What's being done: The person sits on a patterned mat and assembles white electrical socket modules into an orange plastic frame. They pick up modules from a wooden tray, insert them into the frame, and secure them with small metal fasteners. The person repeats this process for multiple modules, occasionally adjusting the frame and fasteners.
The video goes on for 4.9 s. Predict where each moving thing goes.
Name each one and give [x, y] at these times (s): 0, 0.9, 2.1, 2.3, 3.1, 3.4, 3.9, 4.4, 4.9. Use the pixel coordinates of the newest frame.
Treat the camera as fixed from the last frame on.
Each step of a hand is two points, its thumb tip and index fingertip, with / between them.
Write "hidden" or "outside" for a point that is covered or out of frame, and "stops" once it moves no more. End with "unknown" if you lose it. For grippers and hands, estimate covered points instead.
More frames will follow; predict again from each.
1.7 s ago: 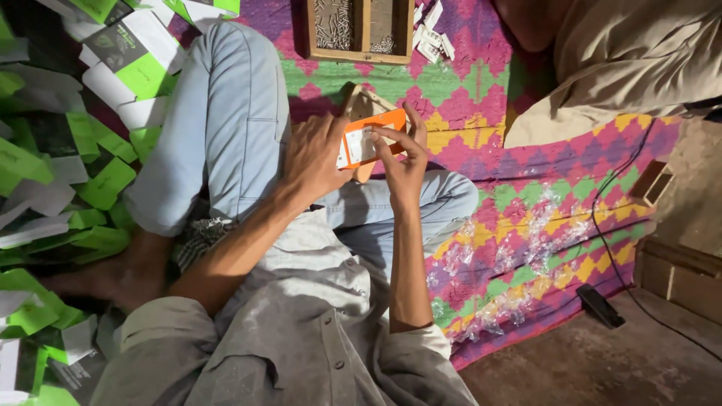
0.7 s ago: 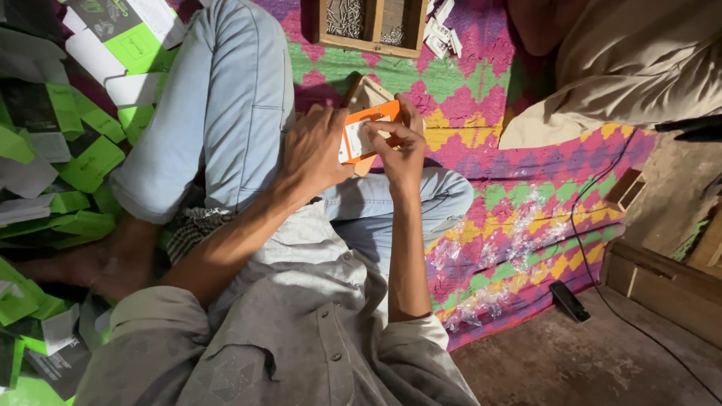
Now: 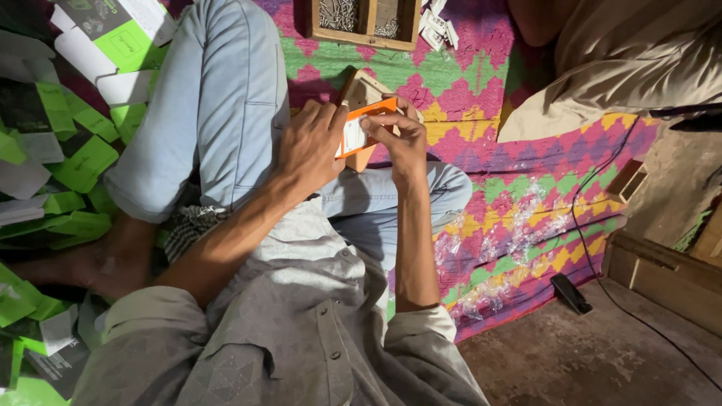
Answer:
orange plastic switchboard frame: [359, 130] [364, 134] [276, 26] [285, 27] [299, 31] [322, 45] [370, 118] [374, 138] [369, 133]
left hand: [336, 152]/[342, 108] [341, 158]/[350, 108] [251, 45]/[293, 29] [262, 44]/[307, 34] [272, 50]/[313, 40] [298, 59]/[335, 53] [352, 125]/[372, 126] [355, 141]/[372, 145] [349, 135]/[370, 140]
right hand: [365, 127]/[370, 116] [378, 122]/[402, 113] [374, 18]/[376, 0] [383, 17]/[381, 12] [377, 13]/[376, 6] [399, 29]/[400, 28] [397, 141]/[401, 127] [386, 149]/[391, 140] [382, 143]/[385, 135]

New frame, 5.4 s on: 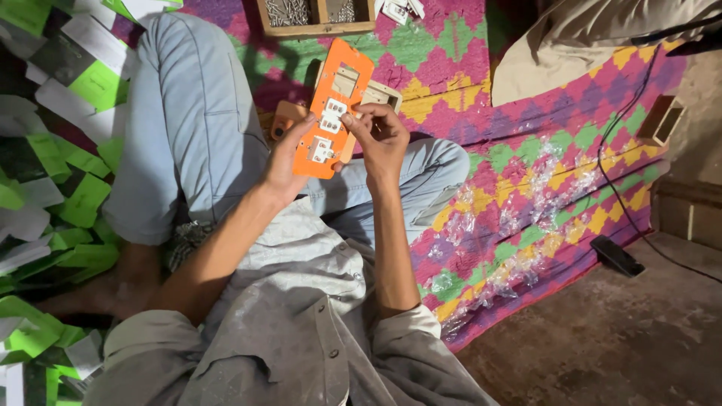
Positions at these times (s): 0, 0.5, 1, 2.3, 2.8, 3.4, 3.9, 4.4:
orange plastic switchboard frame: [333, 109] [338, 114] [322, 101] [324, 98] [324, 96] [314, 112] [301, 108] [298, 106]
left hand: [309, 114]/[335, 117] [309, 118]/[339, 118] [291, 102]/[325, 100] [290, 100]/[316, 95] [310, 111]/[327, 97] [324, 114]/[312, 96] [310, 102]/[299, 90] [306, 101]/[293, 87]
right hand: [346, 119]/[355, 109] [343, 123]/[358, 124] [338, 130]/[341, 120] [339, 130]/[354, 99] [346, 130]/[356, 109] [335, 135]/[337, 119] outside outside

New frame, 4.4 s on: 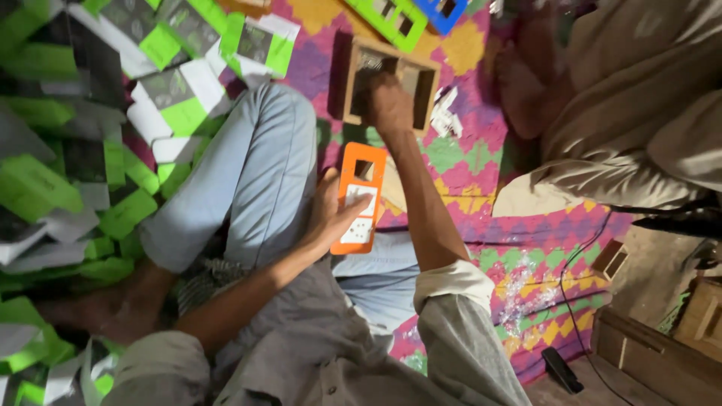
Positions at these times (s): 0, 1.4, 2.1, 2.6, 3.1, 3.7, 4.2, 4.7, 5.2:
orange plastic switchboard frame: [359, 198] [373, 218] [371, 216] [376, 223] [377, 225] [374, 218] [376, 222] [375, 222] [367, 212]
left hand: [367, 197]/[360, 183] [383, 221]/[379, 205] [380, 219]/[377, 204] [385, 231]/[384, 217] [386, 232]/[386, 218] [385, 230]/[383, 212] [389, 235]/[389, 216] [388, 232]/[389, 215] [372, 209]/[366, 193]
right hand: [363, 98]/[364, 83] [394, 223]/[394, 218] [390, 219]/[395, 218] [385, 226]/[391, 215] [386, 226]/[392, 215] [386, 218]/[383, 203] [386, 220]/[385, 211] [389, 216]/[384, 211] [404, 222]/[381, 214]

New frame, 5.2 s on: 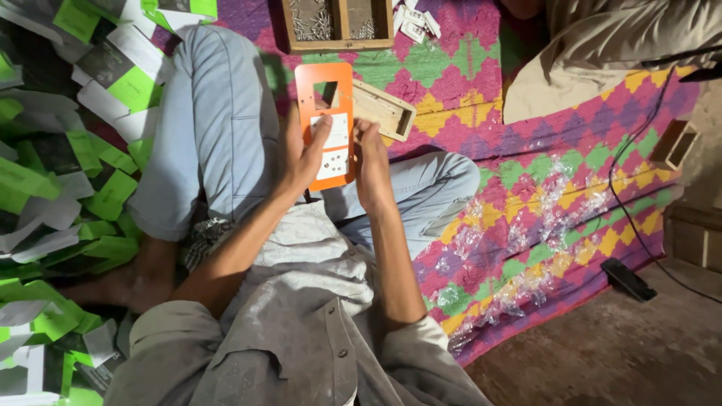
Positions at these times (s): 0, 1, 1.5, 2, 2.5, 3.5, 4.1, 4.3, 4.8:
orange plastic switchboard frame: [327, 126] [368, 144] [358, 127] [263, 45] [277, 49] [317, 93] [313, 88] stops
left hand: [329, 121]/[321, 106] [367, 180]/[373, 130] [362, 169]/[337, 113] [235, 58]/[282, 48] [241, 57]/[294, 50] [285, 96]/[324, 91] [280, 89]/[314, 83] [280, 89]/[317, 83] [279, 87]/[321, 84]
right hand: [369, 128]/[344, 126] [414, 143]/[409, 149] [405, 61]/[395, 82] outside [351, 4]/outside [339, 117]/[338, 104] [331, 110]/[333, 101] stops

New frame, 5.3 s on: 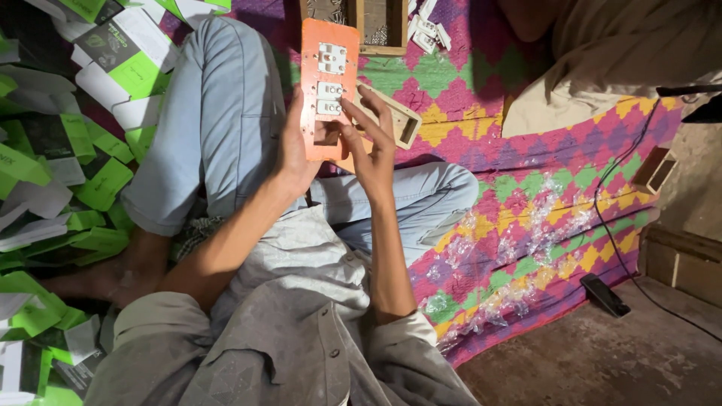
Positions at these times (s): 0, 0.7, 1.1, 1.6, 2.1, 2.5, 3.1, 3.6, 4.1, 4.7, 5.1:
orange plastic switchboard frame: [328, 90] [324, 88] [326, 89] [325, 89] [328, 88] [360, 88] [347, 103] [326, 104] [341, 97] [330, 93] [321, 83]
left hand: [294, 90]/[335, 90] [292, 89]/[336, 90] [292, 89]/[335, 90] [292, 89]/[333, 90] [294, 90]/[333, 89] [347, 122]/[327, 92] [350, 119]/[332, 102] [340, 107]/[339, 99] [350, 90]/[346, 84] [336, 83]/[332, 77] [330, 81]/[324, 69]
right hand: [340, 130]/[346, 104] [343, 121]/[347, 112] [343, 131]/[352, 115] [333, 132]/[350, 114] [336, 131]/[351, 121] [352, 131]/[367, 101] [352, 139]/[361, 107] [366, 109]/[362, 97] outside outside outside

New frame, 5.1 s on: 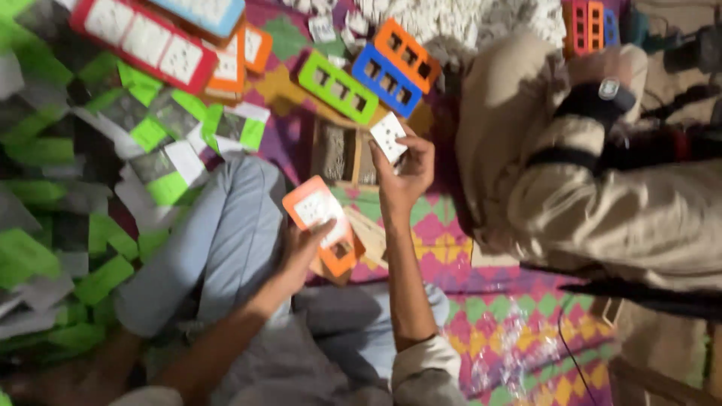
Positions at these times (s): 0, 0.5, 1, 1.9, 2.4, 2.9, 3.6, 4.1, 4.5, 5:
orange plastic switchboard frame: [323, 226] [317, 231] [309, 234] [295, 233] [295, 228] [299, 224] [303, 230] [314, 240] [318, 245] [318, 245]
white socket module: [388, 136] [360, 258] [345, 252] [325, 250] [325, 246] [326, 240] [331, 252] [339, 265] stops
left hand: [330, 226]/[326, 214] [304, 232]/[314, 217] [294, 235]/[312, 224] [315, 256]/[309, 229] [318, 244]/[312, 221] [320, 240]/[312, 215] [325, 251]/[317, 231] [334, 264]/[332, 238] [334, 268]/[333, 247] [332, 268]/[331, 249]
right hand: [373, 147]/[398, 142] [346, 265]/[361, 264] [321, 267]/[351, 264] [362, 238]/[358, 237] [325, 167]/[307, 151] [317, 168]/[318, 160] [366, 256]/[367, 251] [352, 258]/[354, 253] [360, 260]/[360, 255] [362, 267]/[359, 260]

